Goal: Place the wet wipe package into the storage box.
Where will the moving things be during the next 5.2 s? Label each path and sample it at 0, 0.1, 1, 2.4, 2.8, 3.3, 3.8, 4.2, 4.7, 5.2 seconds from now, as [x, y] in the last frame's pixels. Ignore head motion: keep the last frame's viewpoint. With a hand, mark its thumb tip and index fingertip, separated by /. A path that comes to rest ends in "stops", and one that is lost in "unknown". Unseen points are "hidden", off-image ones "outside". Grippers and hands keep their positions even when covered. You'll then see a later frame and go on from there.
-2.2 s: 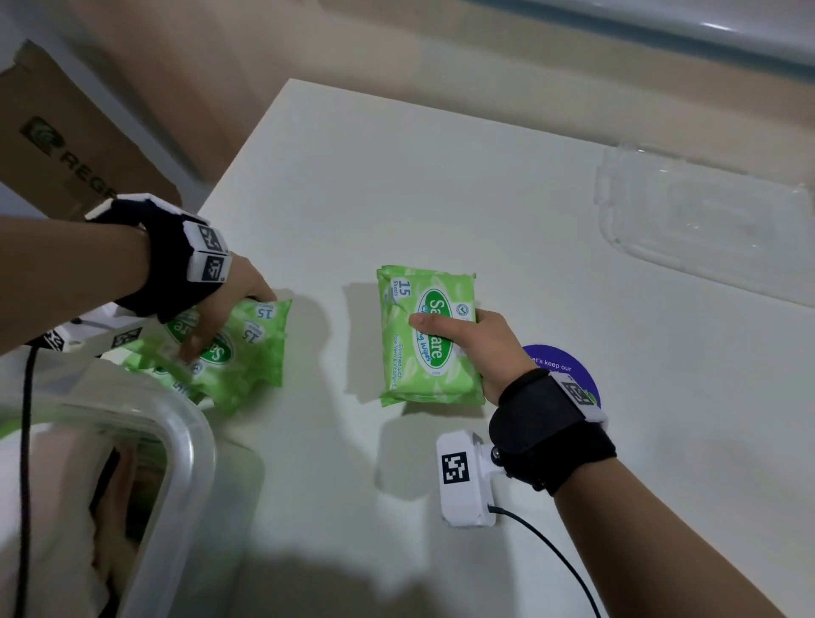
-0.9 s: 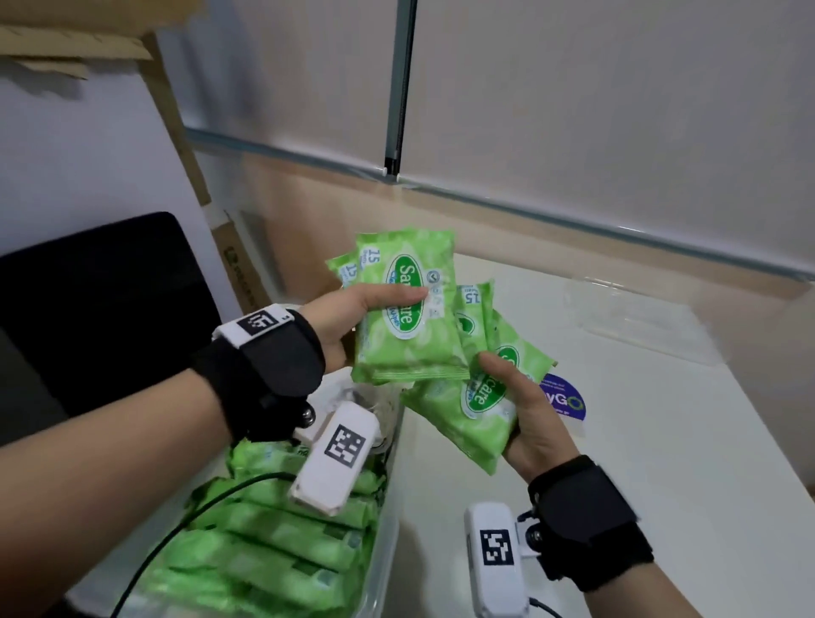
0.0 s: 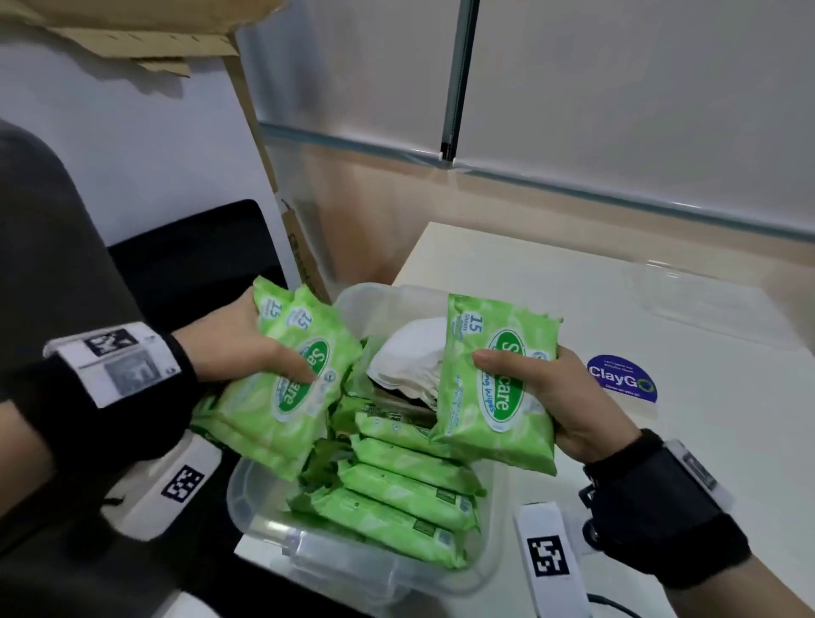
bunch of green wet wipe packs: [283, 382] [287, 402] [317, 467] [326, 401] [326, 401] [313, 452] [317, 452] [316, 446] [313, 443] [314, 450]
bunch of green wet wipe packs: [499, 380] [491, 388] [472, 415] [504, 418] [526, 422] [382, 489] [391, 492] [390, 487] [393, 500] [388, 500]
left hand: [318, 385]/[313, 341] [331, 405]/[297, 345] [341, 423]/[354, 369] [360, 542]/[406, 460] [362, 497]/[404, 455] [382, 478]/[398, 425] [350, 420]/[338, 391] [335, 466]/[331, 449] [357, 380]/[346, 364] [333, 410]/[327, 386]
right hand: [480, 364]/[468, 340] [471, 372]/[460, 346] [441, 420]/[445, 369] [468, 428]/[473, 372] [489, 428]/[498, 372] [400, 519]/[358, 426] [383, 578]/[384, 476] [380, 568]/[394, 453] [395, 539]/[390, 386] [391, 536]/[387, 392]

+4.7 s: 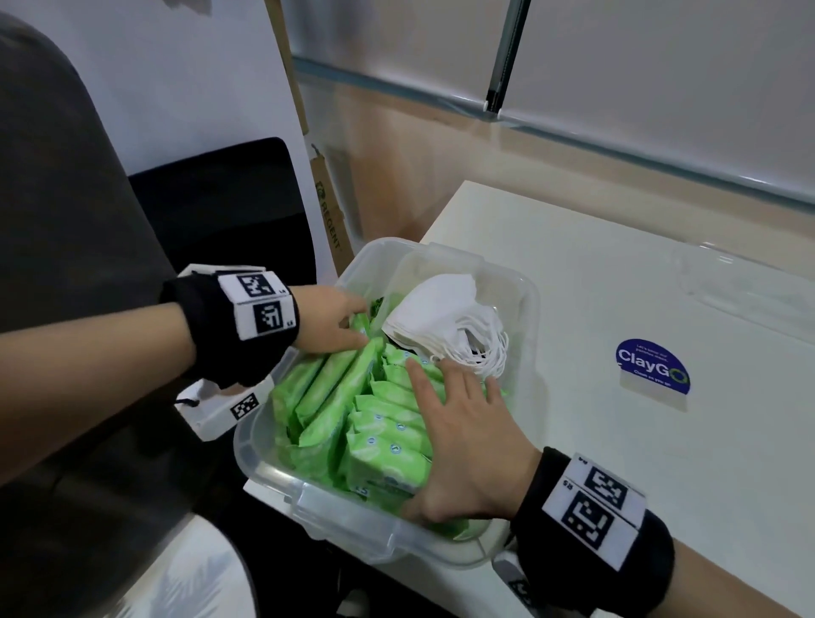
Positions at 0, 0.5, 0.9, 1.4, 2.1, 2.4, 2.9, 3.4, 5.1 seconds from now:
bunch of green wet wipe packs: [401, 461] [396, 460] [399, 461] [398, 461] [396, 464] [399, 460] [395, 462] [399, 472] [403, 484]
left hand: [375, 337]/[365, 319] [347, 364]/[343, 340] [348, 338]/[358, 331] [359, 348]/[343, 344] [374, 398]/[368, 332] [362, 390]/[345, 325] [360, 371]/[349, 314] [387, 446]/[419, 414] unknown
right hand: [399, 499]/[409, 346] [396, 496]/[405, 353] [355, 480]/[416, 407] [402, 491]/[402, 349] [400, 499]/[397, 349] [403, 498]/[399, 349] [404, 505]/[395, 351] [379, 501]/[395, 360] unknown

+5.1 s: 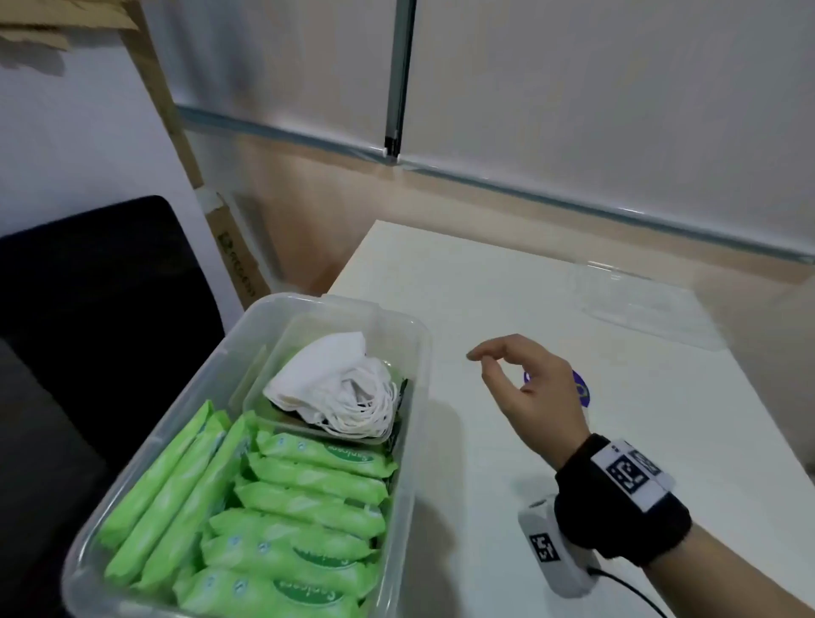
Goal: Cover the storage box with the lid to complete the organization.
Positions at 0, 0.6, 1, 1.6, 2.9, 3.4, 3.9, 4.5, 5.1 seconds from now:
clear plastic lid: [647, 308] [647, 308] [647, 308] hidden hidden [278, 412] [275, 456] [309, 433] [326, 426]
clear plastic storage box: [267, 465] [267, 465] [267, 465] [267, 465] [267, 465] [267, 465] [267, 465] [305, 462] [328, 453]

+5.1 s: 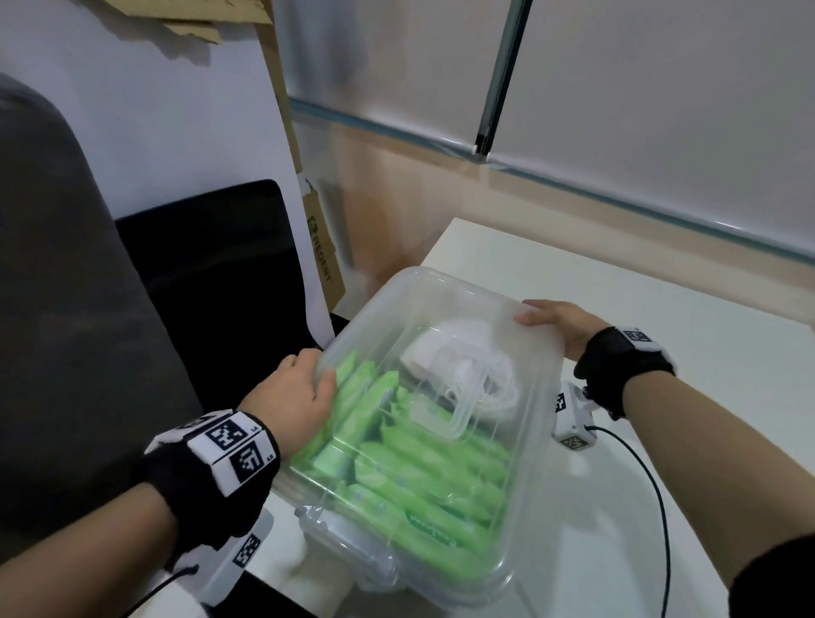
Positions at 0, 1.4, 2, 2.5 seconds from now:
clear plastic lid: [423, 420] [413, 424] [413, 423] [440, 425]
left hand: [328, 366]/[320, 362] [338, 561]/[408, 496] [408, 484]/[397, 483] [462, 434]/[455, 431]
right hand: [505, 327]/[510, 320] [530, 319]/[508, 294] [533, 318]/[513, 293] [601, 345]/[587, 325]

